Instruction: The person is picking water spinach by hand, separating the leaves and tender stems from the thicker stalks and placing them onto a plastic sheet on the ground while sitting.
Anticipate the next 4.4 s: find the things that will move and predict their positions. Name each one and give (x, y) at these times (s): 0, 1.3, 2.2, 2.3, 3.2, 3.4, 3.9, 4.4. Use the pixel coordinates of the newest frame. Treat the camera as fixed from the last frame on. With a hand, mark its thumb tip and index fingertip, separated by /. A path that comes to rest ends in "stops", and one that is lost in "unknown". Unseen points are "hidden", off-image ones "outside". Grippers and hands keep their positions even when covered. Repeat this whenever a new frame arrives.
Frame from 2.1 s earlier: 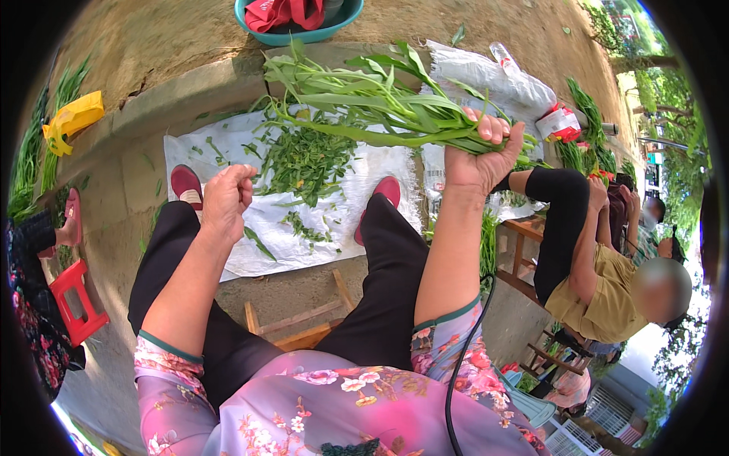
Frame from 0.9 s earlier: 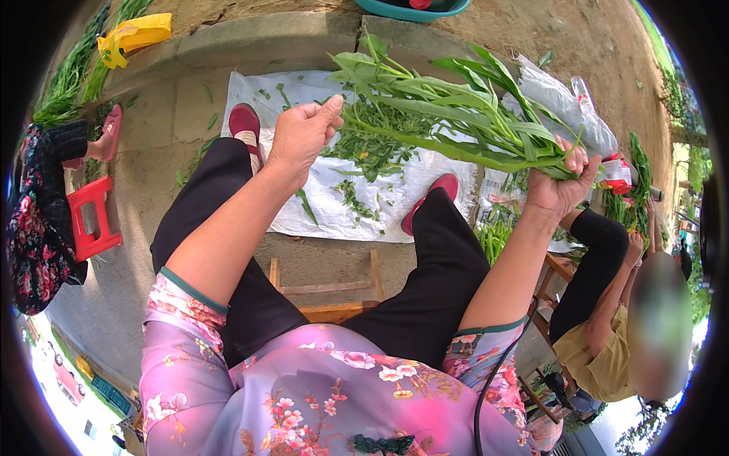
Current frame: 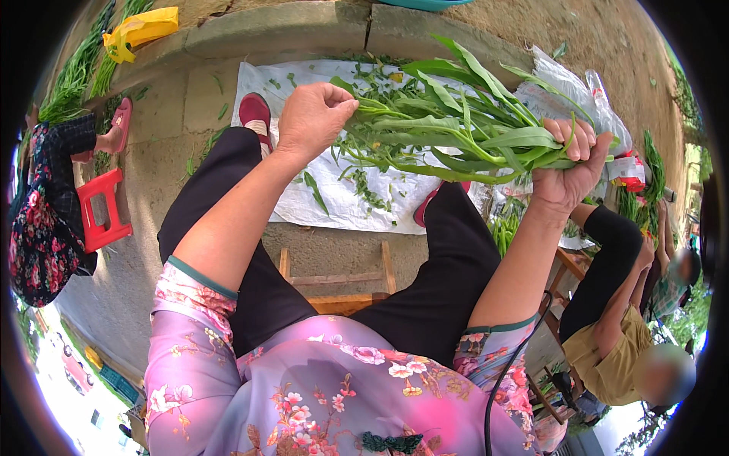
bunch of water spinach: (478, 128) (451, 129) (453, 132) (449, 129) (519, 108) (515, 108) (498, 103) (480, 107)
left hand: (354, 105)/(348, 103) (308, 111)/(317, 105) (297, 98)/(296, 102) (288, 89)/(287, 95) (284, 87)/(283, 89) (296, 88)/(296, 89) (322, 95)/(316, 92) (375, 153)/(379, 142)
right hand: (613, 136)/(597, 147) (591, 126)/(583, 142) unknown

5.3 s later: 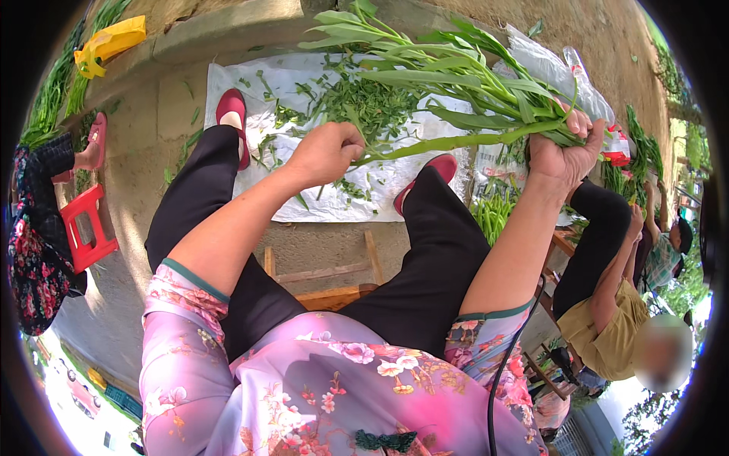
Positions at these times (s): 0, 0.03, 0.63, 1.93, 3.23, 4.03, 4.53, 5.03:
bunch of water spinach: (478, 91) (477, 90) (468, 98) (433, 116) (431, 116) (434, 117) (447, 128) (455, 137)
left hand: (358, 152)/(356, 149) (356, 149)/(354, 147) (331, 133)/(330, 130) (356, 71)/(359, 66) (385, 92)/(384, 87) (387, 78)/(384, 70) (420, 135)/(417, 131) (440, 163)/(431, 158)
right hand: (604, 121)/(591, 134) (603, 122)/(590, 133) (597, 114)/(584, 125) (489, 51)/(474, 69) (485, 54)/(465, 66) (494, 55)/(476, 67) (489, 59)/(478, 69) (498, 73)/(489, 86)

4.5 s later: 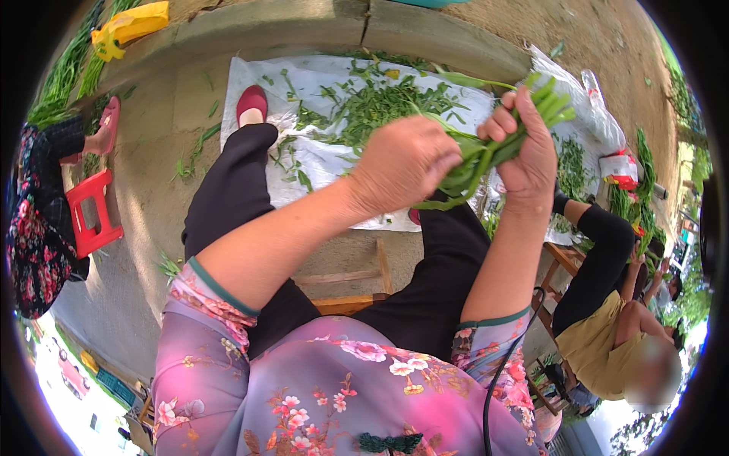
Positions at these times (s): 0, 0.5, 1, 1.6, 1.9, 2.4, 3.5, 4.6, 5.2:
bunch of water spinach: (478, 154) (484, 163) (484, 163) (476, 154) (476, 154) (474, 155) (463, 144) (468, 145) (464, 119)
left hand: (454, 159)/(451, 154) (469, 186)/(460, 181) (459, 180)/(451, 181) (436, 139)/(439, 153) (442, 113)/(433, 126) (451, 143)/(451, 135) (431, 102)/(431, 103) (443, 140)/(441, 135) (433, 117)/(433, 113)
right hand: (525, 93)/(513, 101) (531, 107)/(520, 118) (520, 109)/(512, 114) (525, 92)/(511, 104) (524, 93)/(509, 103) (510, 88)/(496, 100) (518, 82)/(501, 93) (494, 82)/(476, 95) (509, 85)/(489, 85)

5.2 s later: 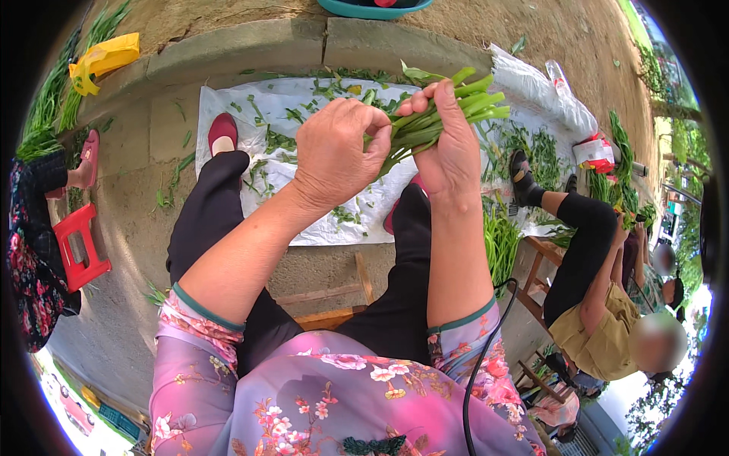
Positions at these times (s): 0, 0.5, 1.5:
left hand: (381, 130)/(379, 126) (358, 96)/(353, 92) (358, 97)/(354, 94)
right hand: (452, 87)/(432, 90) (515, 103)/(487, 97) (512, 95)/(483, 94)

